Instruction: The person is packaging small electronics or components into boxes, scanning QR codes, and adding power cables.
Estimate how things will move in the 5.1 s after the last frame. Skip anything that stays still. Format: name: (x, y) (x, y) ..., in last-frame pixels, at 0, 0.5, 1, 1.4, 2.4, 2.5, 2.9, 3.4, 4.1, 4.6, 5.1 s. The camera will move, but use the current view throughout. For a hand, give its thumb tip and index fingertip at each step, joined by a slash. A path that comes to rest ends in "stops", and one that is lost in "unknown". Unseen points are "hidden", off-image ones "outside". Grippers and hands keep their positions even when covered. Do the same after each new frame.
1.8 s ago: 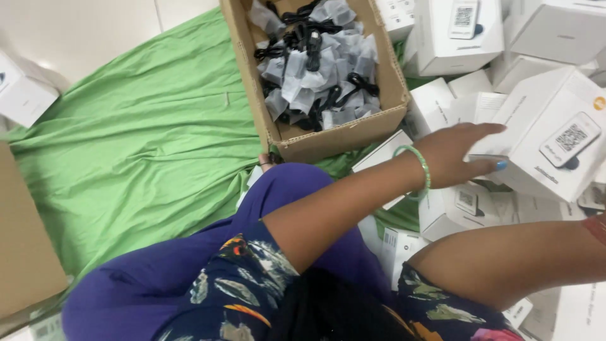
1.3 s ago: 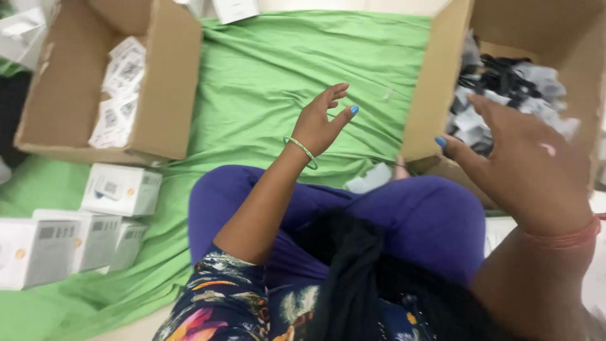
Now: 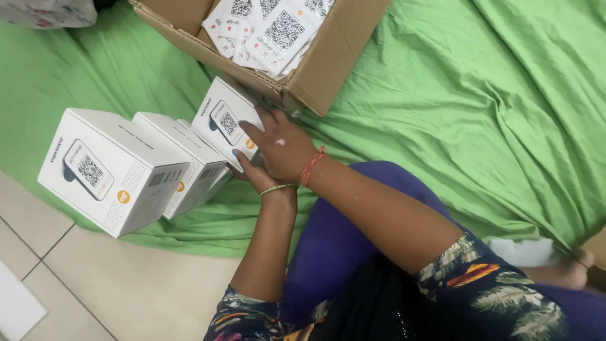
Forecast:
white product box with QR picture: (228, 120) (305, 145) outside (595, 96) (604, 109) outside (593, 118) (578, 117) (579, 102) (596, 113) (581, 100)
left hand: (236, 151)/(245, 132) (282, 177)/(257, 163) (561, 99)/(568, 44) (510, 159)/(579, 106) (523, 122)/(563, 97) (527, 111)/(559, 89) (553, 99)/(572, 78) (568, 85)/(579, 66) (565, 89)/(597, 59) (569, 90)/(579, 55) (574, 79)/(570, 45)
right hand: (262, 154)/(243, 123) (343, 173)/(362, 97) outside (599, 116)/(562, 116) outside (591, 154)/(598, 120) (528, 164)/(520, 145) (529, 151)/(532, 130) (518, 132)/(535, 88) (601, 134)/outside (539, 131)/(570, 106)

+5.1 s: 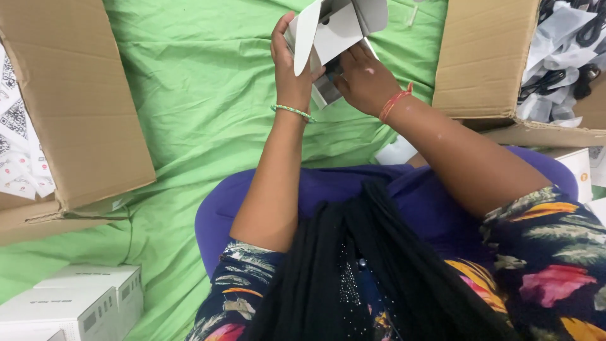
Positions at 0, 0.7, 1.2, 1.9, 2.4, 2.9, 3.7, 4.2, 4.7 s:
white product box with QR picture: (331, 45) (336, 43) (339, 41) (355, 49) (356, 51) (351, 58) (455, 21) stops
wrapped power adapter with black cable: hidden hidden hidden (380, 77) (359, 81) (361, 83) (423, 27) hidden hidden
left hand: (309, 37)/(291, 14) (330, 53)/(297, 14) (330, 47)/(298, 12) (319, 53)/(303, 17) (310, 46)/(297, 25) (313, 51)/(293, 29) (334, 61)/(304, 16) outside/(488, 6) (336, 50)/outside
right hand: (337, 80)/(341, 49) (322, 65)/(323, 38) (321, 66)/(325, 46) (379, 90)/(374, 30) (359, 91)/(355, 58) (363, 88)/(348, 56) (427, 16)/(412, 12) unknown

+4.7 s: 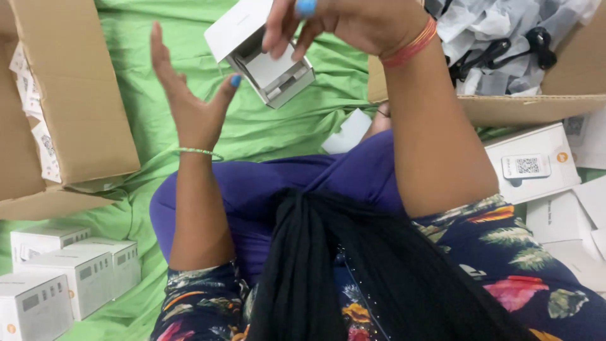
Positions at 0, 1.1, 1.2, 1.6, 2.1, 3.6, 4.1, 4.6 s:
white product box with QR picture: (260, 52) (250, 53) (248, 55) (246, 55) (239, 55) (244, 59) stops
left hand: (243, 79)/(161, 31) (248, 78)/(200, 39) (249, 78)/(199, 41) (249, 72)/(191, 30) (253, 75)/(199, 30) (252, 72)/(210, 31) (253, 70)/(214, 33) (254, 74)/(216, 30)
right hand: (289, 49)/(270, 45) (279, 83)/(261, 56) (273, 76)/(260, 52) (286, 97)/(271, 62) (270, 92)/(256, 58) (287, 75)/(272, 58) (281, 62)/(271, 50) (277, 57)/(268, 47)

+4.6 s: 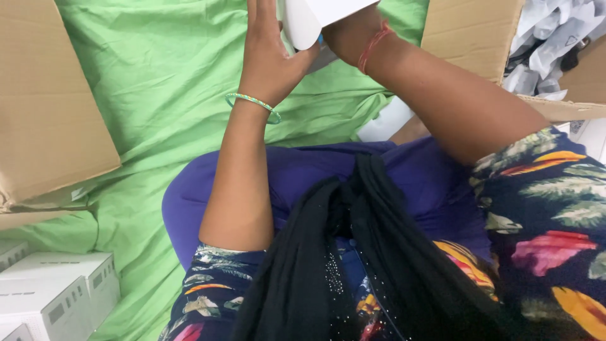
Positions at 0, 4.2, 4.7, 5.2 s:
white product box with QR picture: (320, 21) (296, 39) (296, 42) (298, 46)
left hand: (317, 41)/outside (250, 1)/(256, 19) (250, 3)/(259, 13) (268, 17)/(253, 2)

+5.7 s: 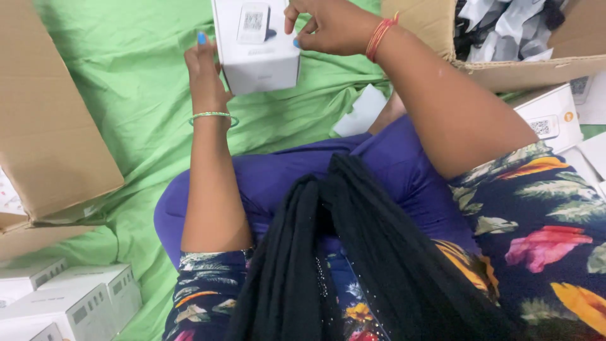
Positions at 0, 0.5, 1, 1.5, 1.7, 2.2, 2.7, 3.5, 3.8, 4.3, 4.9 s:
white product box with QR picture: (258, 43) (246, 23) outside outside outside hidden hidden hidden hidden hidden hidden
white product box with QR picture: (30, 332) (30, 332) (30, 332) (30, 332) (30, 332) (30, 332) (38, 333) outside outside outside outside
left hand: (203, 35)/(210, 29) (241, 54)/(223, 38) outside outside outside (67, 143)/(41, 125) outside/(63, 333) (103, 10)/outside (263, 22)/outside (288, 26)/outside (288, 70)/(281, 12)
right hand: (300, 52)/(288, 28) (277, 57)/(298, 11) outside outside outside (128, 185)/(53, 150) (83, 325)/(48, 290) outside (285, 14)/(285, 21) (294, 23)/(291, 44) outside/(289, 6)

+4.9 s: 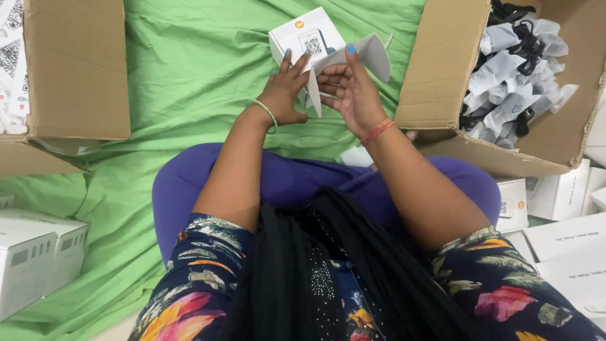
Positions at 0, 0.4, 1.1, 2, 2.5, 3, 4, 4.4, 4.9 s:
white product box with QR picture: (312, 52) (319, 59) (319, 58) (317, 50) (314, 43) (333, 50) (351, 41) (316, 61) (333, 48)
left hand: (306, 115)/(318, 69) (303, 76)/(303, 51) (307, 69)/(294, 34) (301, 57)/(293, 32) (299, 53)/(294, 29) (303, 95)/(317, 44) (422, 10)/outside (291, 93)/(277, 54) (305, 75)/(275, 42)
right hand: (352, 56)/(331, 70) (330, 107)/(317, 80) (327, 112)/(313, 78) (301, 78)/(305, 54) (308, 75)/(306, 62) (422, 100)/(417, 76) outside (327, 94)/(328, 51) (350, 68)/(352, 40)

